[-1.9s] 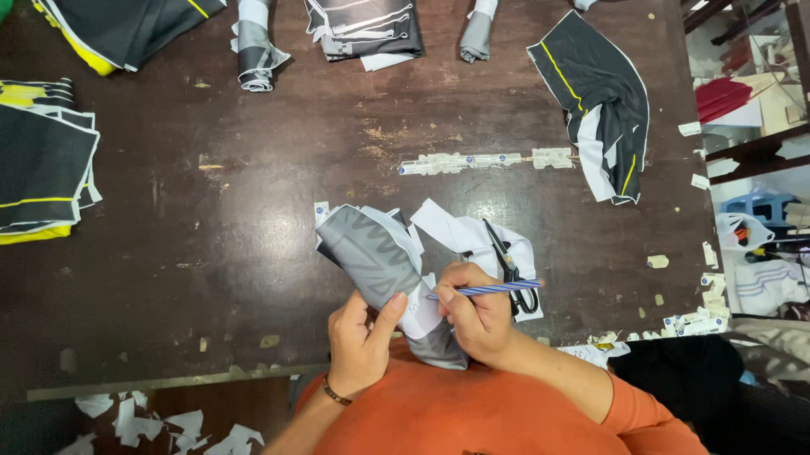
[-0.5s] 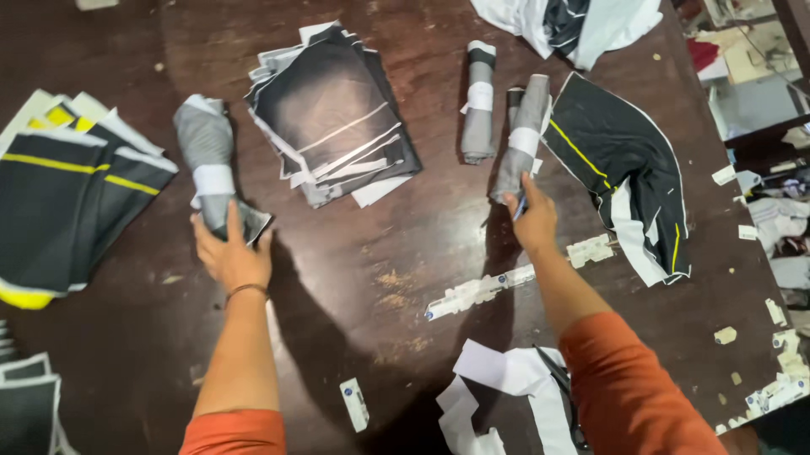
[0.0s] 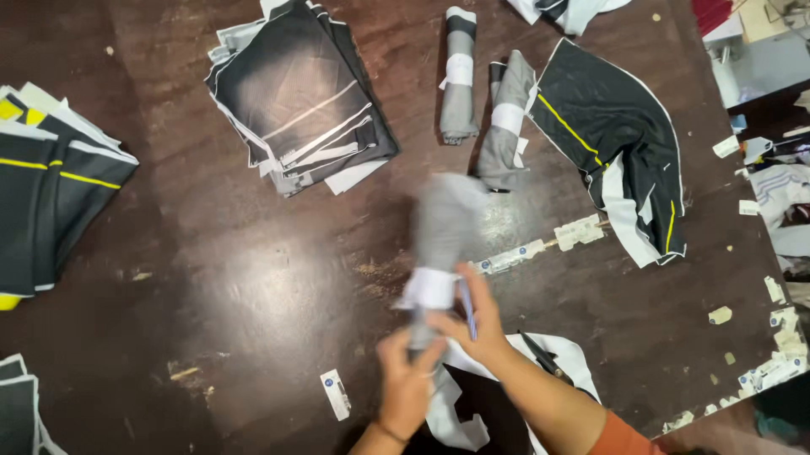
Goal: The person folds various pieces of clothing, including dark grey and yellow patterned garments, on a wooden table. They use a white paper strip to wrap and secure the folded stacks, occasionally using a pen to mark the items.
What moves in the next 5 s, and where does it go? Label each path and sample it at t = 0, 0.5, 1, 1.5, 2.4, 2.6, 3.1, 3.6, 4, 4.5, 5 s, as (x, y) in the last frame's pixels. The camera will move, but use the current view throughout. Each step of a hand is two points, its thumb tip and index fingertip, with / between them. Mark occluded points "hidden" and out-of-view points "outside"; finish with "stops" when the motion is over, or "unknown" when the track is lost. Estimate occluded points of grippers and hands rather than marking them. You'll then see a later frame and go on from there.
grey fabric roll with dark end and white band: (438, 265) (526, 152) (510, 180) stops
stack of dark grey fabric pieces with white stripes: (299, 101) (293, 104) (287, 184) (324, 374) (330, 354) (329, 358) (326, 363) (325, 366) (330, 370) (336, 369) (326, 372)
blue striped pen: (468, 310) (528, 192) (534, 259) (541, 280) stops
left hand: (440, 347)/(422, 331) (345, 166)/(343, 129) (311, 264)/(318, 240) outside (339, 409)/(334, 393) (343, 418)/(339, 396) (349, 413)/(332, 394) (365, 426)/(353, 390) outside outside (312, 442)/(278, 436)
right hand: (423, 321)/(451, 268) (518, 176)/(543, 152) (532, 258)/(535, 227) (402, 411)/(395, 414) (383, 432)/(393, 424) (379, 436)/(387, 432) (366, 441)/(368, 440) (387, 415)/(393, 407) (389, 418)/(406, 400) (397, 417)/(403, 418) (390, 424)/(406, 411)

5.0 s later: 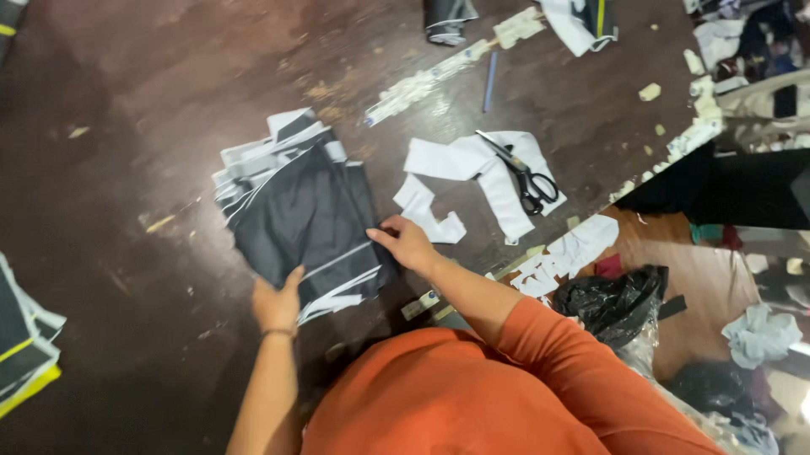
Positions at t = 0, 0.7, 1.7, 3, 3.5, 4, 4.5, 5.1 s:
stack of dark grey fabric pieces with white stripes: (301, 217) (283, 242) (296, 242) (296, 242) (296, 242) (296, 243) (298, 242) (304, 236)
long white strip: (478, 164) (478, 164) (468, 268) (334, 327) (275, 284) (273, 280) (273, 276) (295, 270)
left hand: (301, 265)/(269, 274) (280, 294)/(242, 289) (455, 304)/(455, 272) (235, 366)/(217, 355) (173, 305)/(140, 294) (241, 278)/(234, 292) (242, 292)/(246, 297) (277, 286)/(287, 287)
right hand: (368, 230)/(382, 226) (507, 204)/(524, 200) (486, 288)/(476, 281) (444, 288)/(441, 278) (368, 244)/(369, 232) (355, 258)/(368, 246) (349, 263)/(365, 244) (351, 257)/(370, 237)

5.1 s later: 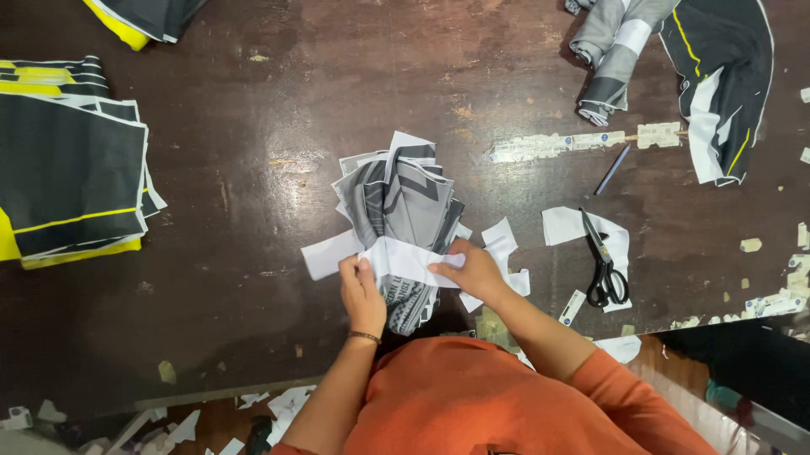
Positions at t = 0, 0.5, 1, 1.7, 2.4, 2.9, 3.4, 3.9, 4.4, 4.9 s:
stack of dark grey fabric pieces with white stripes: (401, 230) (403, 234) (404, 237) (410, 236) (400, 227) (377, 235) (379, 229) (374, 236) (356, 250) (368, 250)
long white strip: (390, 258) (384, 264) (373, 269) (397, 262) (562, 179) (588, 204) (588, 204) (588, 204) (441, 298) (377, 321)
short bent white strip: (502, 253) (502, 253) (502, 253) (502, 253) (502, 253) (565, 269) (634, 267) (628, 277) (556, 274) (556, 274)
left hand: (360, 262)/(364, 266) (355, 274)/(360, 278) (333, 265)/(336, 270) (373, 271)/(354, 268) (423, 307)/(434, 283) (318, 284)/(296, 276) (435, 278)/(418, 263) (399, 283)/(397, 270) (399, 314)/(420, 312) (279, 305)/(275, 285)
right hand: (430, 268)/(450, 257) (360, 229)/(354, 232) (411, 267)/(413, 256) (418, 267)/(429, 245) (576, 264)/(572, 252) (584, 264)/(586, 246) (662, 287)/(672, 269) (644, 305)/(652, 289) (462, 325)/(434, 286) (504, 318)/(495, 308)

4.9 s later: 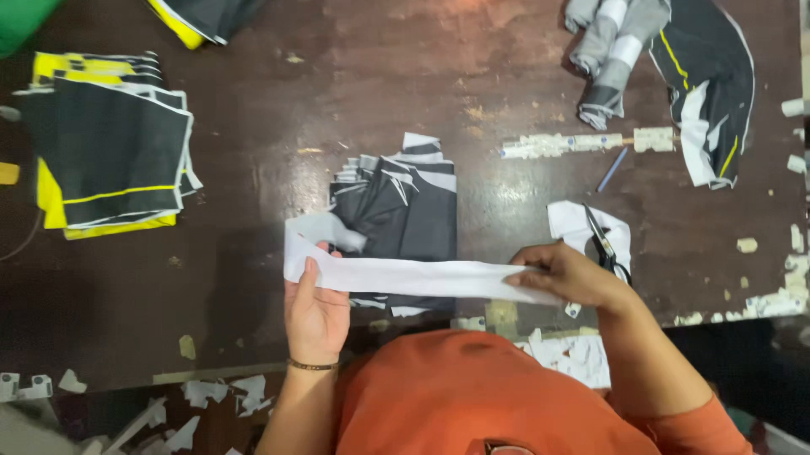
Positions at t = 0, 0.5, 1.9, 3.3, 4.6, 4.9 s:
stack of dark grey fabric pieces with white stripes: (395, 227) (395, 227) (395, 227) (355, 262) (371, 259) (374, 257)
long white strip: (399, 277) (364, 291) (331, 244) (379, 225) (386, 271) (389, 268)
left hand: (309, 262)/(305, 246) (315, 291)/(275, 270) (273, 252)/(267, 263) (365, 234)/(372, 234) (376, 257)/(380, 251) (390, 282)/(392, 286)
right hand: (515, 283)/(506, 276) (432, 266)/(451, 257) (425, 242)/(437, 240) (380, 262)/(383, 261) (395, 291)/(399, 289) (389, 272)/(387, 244)

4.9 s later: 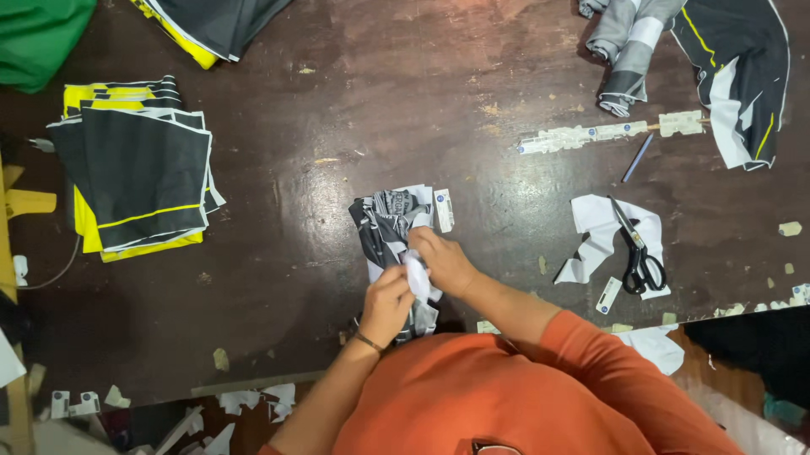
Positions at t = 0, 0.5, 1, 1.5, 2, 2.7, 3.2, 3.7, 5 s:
stack of dark grey fabric pieces with white stripes: (399, 259) (396, 259) (405, 258) (405, 253) (406, 257) (409, 262) (408, 261) (410, 261) (418, 262)
long white strip: (415, 270) (409, 258) (410, 259) (403, 258) (415, 247) (404, 247) (417, 238) (417, 239) (428, 248)
left hand: (417, 285)/(420, 289) (391, 273)/(395, 266) (352, 253)/(367, 256) (395, 251)/(396, 246) (405, 259)/(400, 263) (424, 262)/(405, 243) (411, 260)/(406, 271) (409, 275)/(411, 268) (408, 279)/(400, 276)
right hand: (415, 274)/(411, 245) (435, 254)/(430, 253) (441, 241)/(438, 239) (403, 267)/(406, 258) (423, 264)/(427, 256) (400, 247)/(396, 247) (416, 273)/(421, 263) (418, 263)/(412, 259) (433, 254)/(433, 247)

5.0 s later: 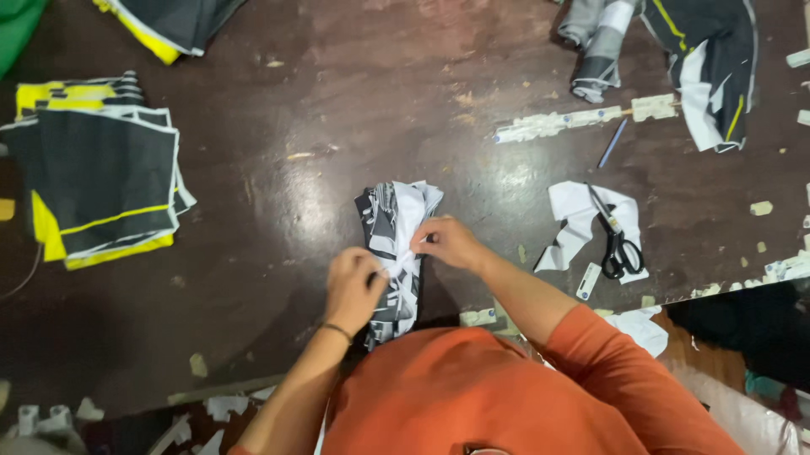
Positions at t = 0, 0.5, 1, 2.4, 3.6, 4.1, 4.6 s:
stack of dark grey fabric pieces with white stripes: (396, 257) (422, 230) (416, 237) (389, 276) (391, 288) (406, 285) (451, 233)
blue striped pen: (611, 143) (621, 132) (596, 205) outside outside (566, 418) (589, 265)
long white strip: (405, 243) (404, 203) (424, 242) (413, 312) (419, 323) (433, 314) (465, 245)
left hand: (385, 275)/(377, 272) (419, 240)/(426, 213) (419, 228)/(386, 236) (409, 318)/(382, 292) (409, 335)/(388, 304) (422, 317)/(412, 301) (450, 229)/(434, 213)
right hand: (410, 249)/(410, 241) (596, 157)/(597, 142) (567, 185)/(568, 199) (422, 345)/(424, 357) (451, 345)/(448, 349) (479, 332)/(475, 341) (501, 286)/(500, 245)

